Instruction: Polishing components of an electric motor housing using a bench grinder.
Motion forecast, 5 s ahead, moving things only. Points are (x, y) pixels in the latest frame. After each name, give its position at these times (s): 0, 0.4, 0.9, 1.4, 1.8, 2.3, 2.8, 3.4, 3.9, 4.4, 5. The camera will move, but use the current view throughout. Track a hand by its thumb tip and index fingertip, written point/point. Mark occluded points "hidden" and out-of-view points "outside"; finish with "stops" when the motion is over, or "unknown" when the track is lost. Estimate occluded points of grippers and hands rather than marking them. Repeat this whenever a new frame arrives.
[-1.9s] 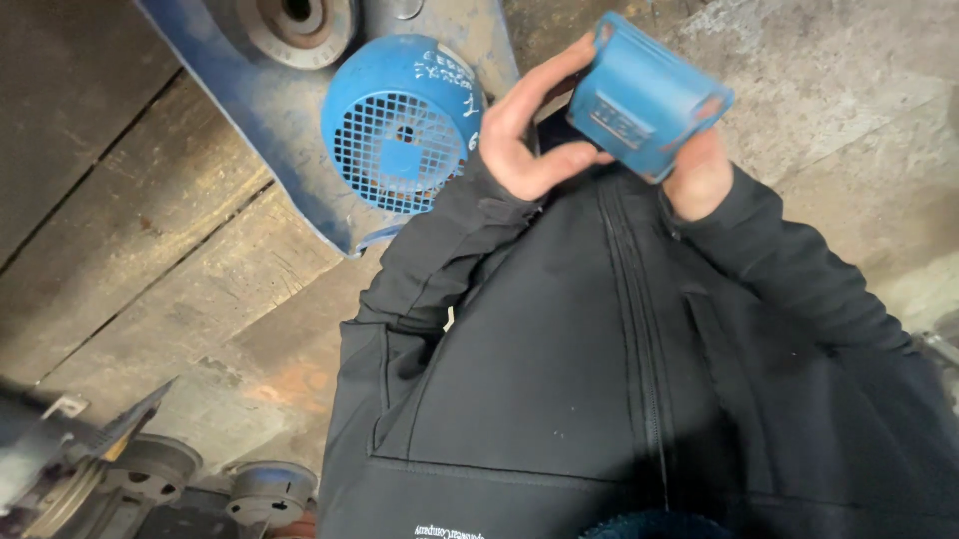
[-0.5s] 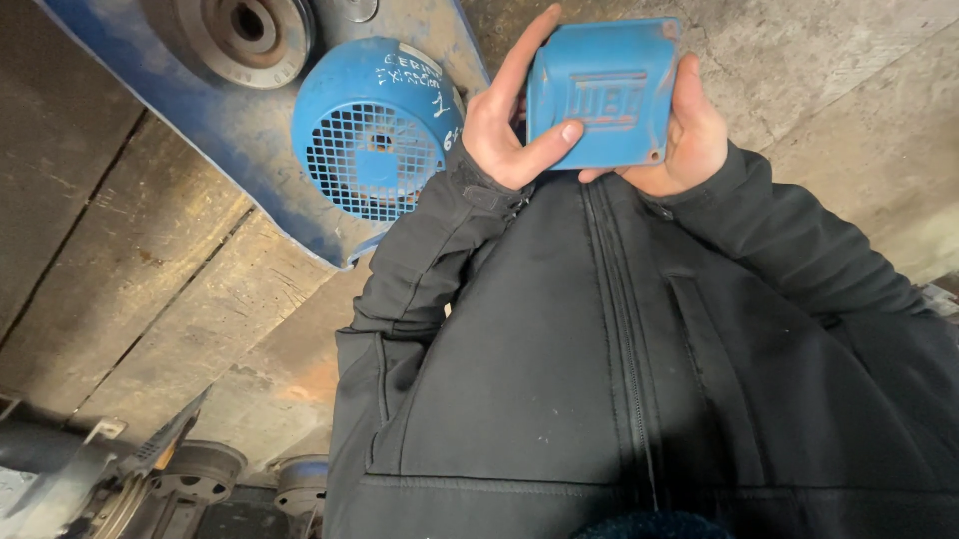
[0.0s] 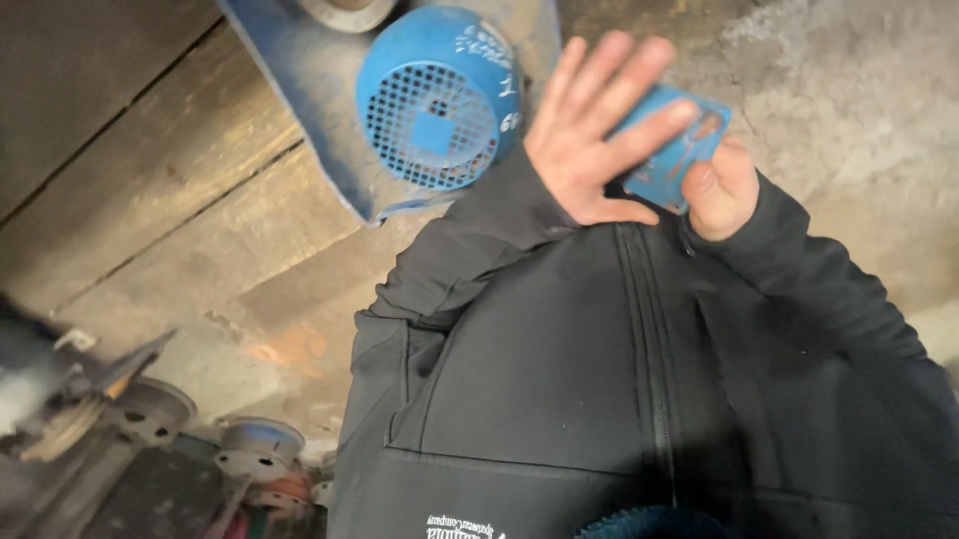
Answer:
blue square terminal box cover: (670, 147) (618, 161) hidden hidden hidden hidden hidden hidden hidden hidden hidden
blue fan cover with grille: (437, 99) (437, 99) (437, 99) (437, 99) (437, 99) (442, 88) (433, 78) (435, 87) (303, 165) (313, 257) (343, 258)
left hand: (654, 216)/(682, 101) (600, 204)/(641, 128) unknown
right hand: (707, 178)/(648, 142) (675, 195)/(616, 157) (645, 172)/(630, 114) (642, 168)/(627, 132) (623, 157)/(608, 129) (590, 163)/(573, 134) (594, 160)/(580, 131) (463, 119)/(485, 27) (444, 299)/(413, 127) (425, 305)/(351, 259) (420, 196)/(383, 143)

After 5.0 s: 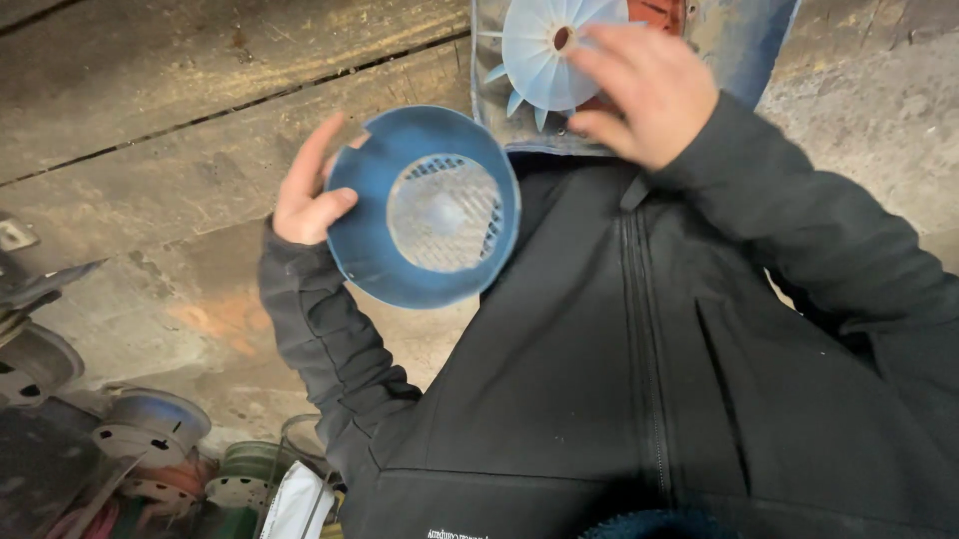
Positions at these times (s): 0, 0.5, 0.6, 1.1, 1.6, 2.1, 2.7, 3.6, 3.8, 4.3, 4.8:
blue fan cover with grille: (424, 207) (290, 54) (289, 47) (312, 57) stops
light blue plastic fan impeller: (562, 40) (567, 32) (584, 27) (873, 47) (831, 40) (884, 34) (884, 34) hidden hidden hidden hidden
round blue motor end shield with red interior: (659, 15) (659, 15) (659, 15) (659, 15) (629, 38) (795, 79) (723, 128) (927, 406) (862, 412) (691, 462) (289, 527)
left hand: (346, 198)/(333, 116) (258, 109)/(198, 67) (251, 97)/(190, 62) (543, 37)/outside (530, 6)/outside (609, 57)/(634, 23) (546, 142)/(538, 82) (742, 321)/(762, 221) (730, 356)/(752, 282) (626, 417)/(646, 403) outside
right hand: (575, 149)/(572, 77) (596, 96)/outside (618, 94)/outside (838, 117)/(945, 26) (797, 90)/(889, 35) (788, 93)/(838, 37) (699, 125)/(712, 96) (783, 301)/(932, 302) (747, 318)/(855, 284) (673, 353)/(670, 291) (380, 412)/(348, 356)

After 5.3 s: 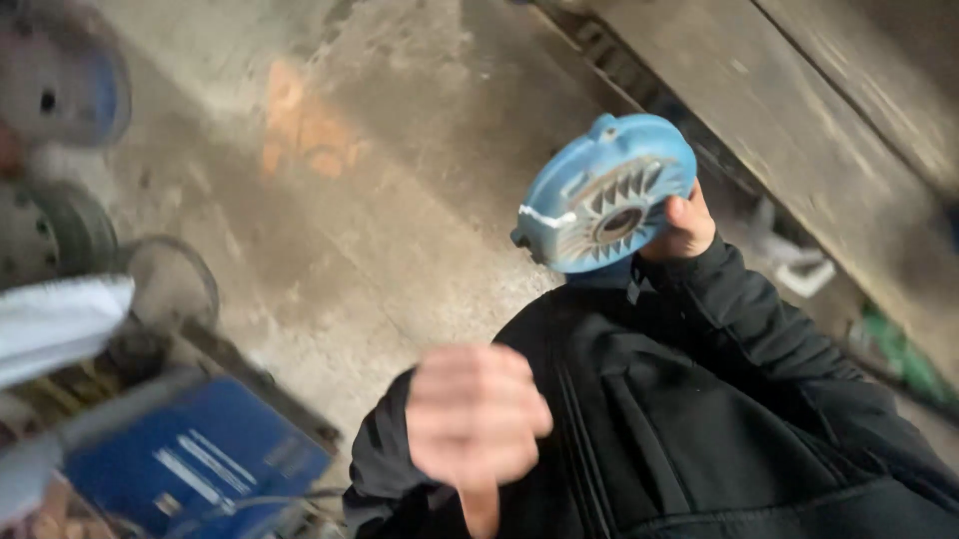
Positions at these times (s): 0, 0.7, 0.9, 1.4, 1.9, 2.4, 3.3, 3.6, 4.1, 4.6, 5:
round blue motor end shield with red interior: (607, 195) (233, 82) (163, 76) outside outside outside outside outside outside outside outside
left hand: (524, 478)/(522, 438) (245, 129)/(239, 121) (164, 126)/(174, 117) outside outside outside outside outside outside outside outside
right hand: (669, 201)/(629, 145) (224, 14)/(221, 27) (141, 10)/(150, 22) outside outside outside outside outside outside outside outside

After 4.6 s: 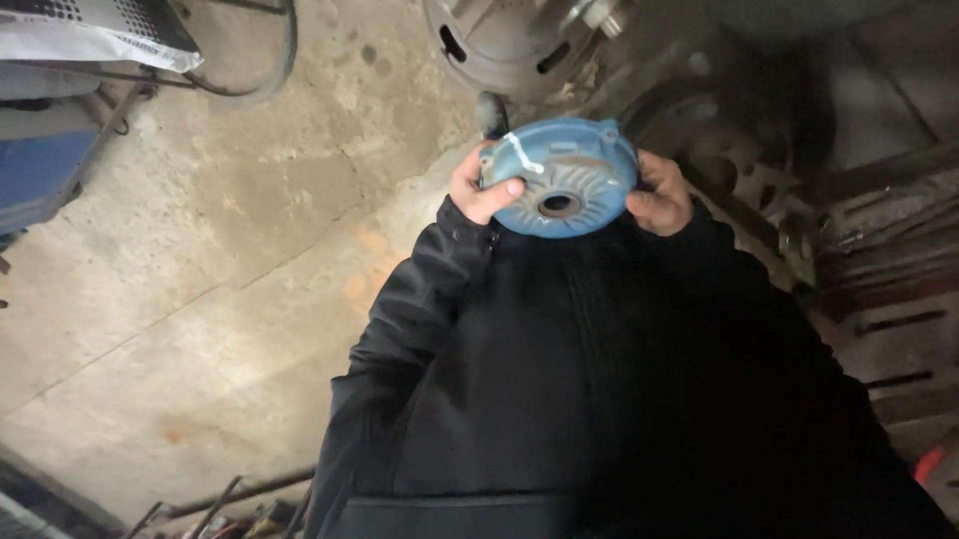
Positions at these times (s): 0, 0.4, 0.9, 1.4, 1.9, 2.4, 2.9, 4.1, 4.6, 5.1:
round blue motor end shield with red interior: (559, 180) (522, 142) (500, 110) (495, 107) (539, 116) (568, 112) (553, 112) (542, 108) (552, 106) (570, 95)
left hand: (517, 179)/(512, 142) (488, 150)/(485, 115) (465, 109)/(459, 68) (465, 109)/(453, 59) (512, 116)/(505, 56) (549, 103)/(542, 42) (529, 109)/(520, 38) (508, 117)/(498, 52) (515, 104)/(512, 43) (520, 91)/(518, 31)
right hand: (625, 192)/(597, 148) (557, 147)/(562, 96) (535, 107)/(536, 72) (532, 104)/(534, 73) (585, 114)/(576, 80) (612, 110)/(603, 68) (601, 98)/(586, 60) (587, 79)/(562, 56) (609, 82)/(583, 49) (626, 71)/(601, 47)

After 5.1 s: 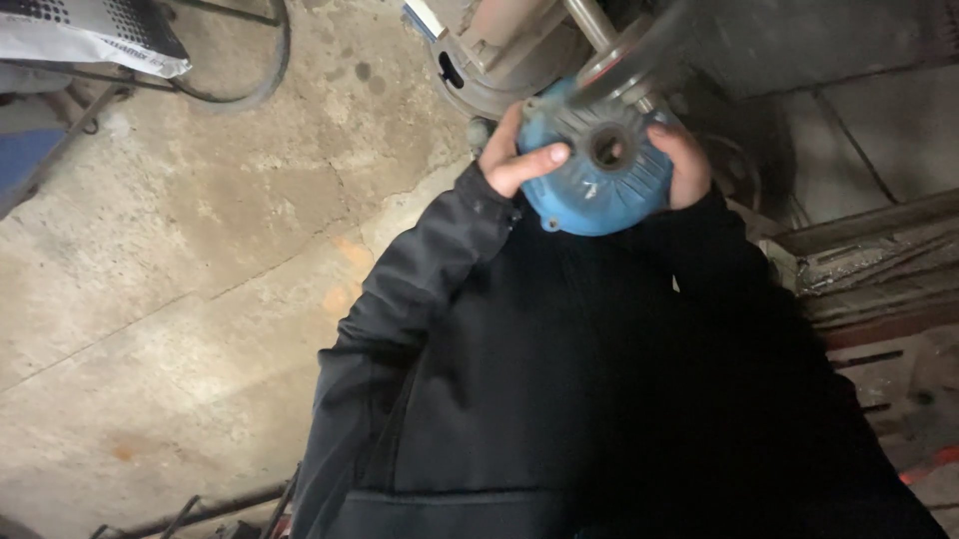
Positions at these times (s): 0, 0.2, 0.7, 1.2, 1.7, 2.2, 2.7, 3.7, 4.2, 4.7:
round blue motor end shield with red interior: (596, 156) (572, 149) (549, 173) (548, 188) (570, 172) (603, 163) (590, 155) (577, 139) (560, 140) (559, 190)
left hand: (554, 152)/(547, 92) (529, 153)/(526, 94) (503, 196)/(501, 129) (517, 206)/(514, 168) (538, 210)/(523, 134) (586, 191)/(571, 109) (575, 167)/(565, 101) (548, 154)/(539, 78) (514, 153)/(517, 83) (504, 184)/(529, 117)
right hand: (649, 140)/(626, 116) (635, 123)/(594, 111) (601, 155)/(580, 119) (579, 201)/(573, 154) (622, 147)/(601, 113) (659, 136)/(609, 126) (649, 130)/(604, 115) (644, 118)/(593, 108) (622, 133)/(592, 105) (631, 162)/(570, 148)

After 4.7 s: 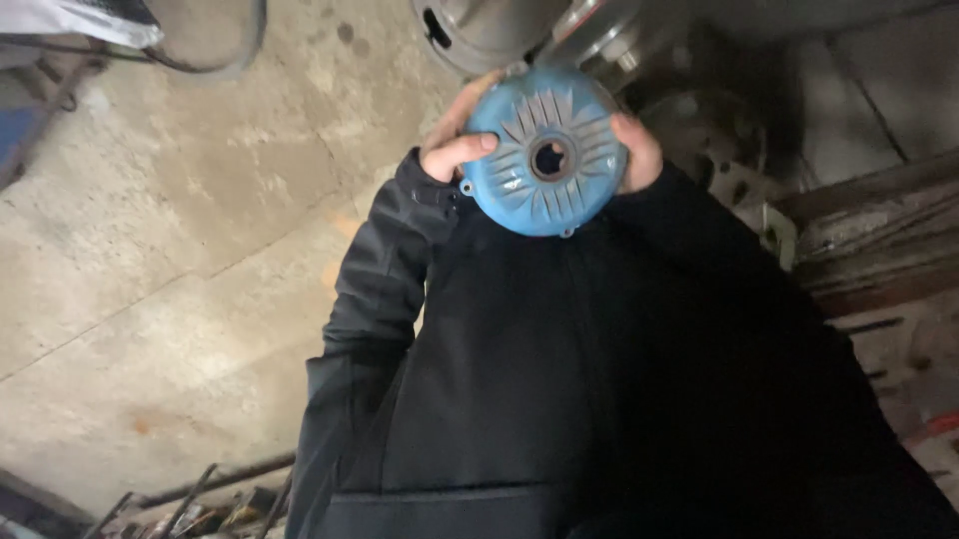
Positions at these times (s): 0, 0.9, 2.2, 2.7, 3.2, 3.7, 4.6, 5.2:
round blue motor end shield with red interior: (544, 153) (536, 100) (529, 95) (553, 118) (542, 93) (519, 138) (525, 126) (537, 121)
left hand: (485, 147)/(511, 71) (473, 86)/(503, 16) (452, 102)/(465, 51) (485, 113)/(498, 56) (473, 57)/(520, 13) (457, 150)/(477, 61) (475, 134)/(482, 99) (495, 123)/(493, 87)
right hand: (620, 119)/(556, 106) (590, 154)/(563, 107) (619, 98)/(564, 70) (634, 146)/(592, 107) (611, 148)/(580, 106) (572, 196)/(551, 155) (561, 150)/(557, 113) (578, 138)/(566, 114)

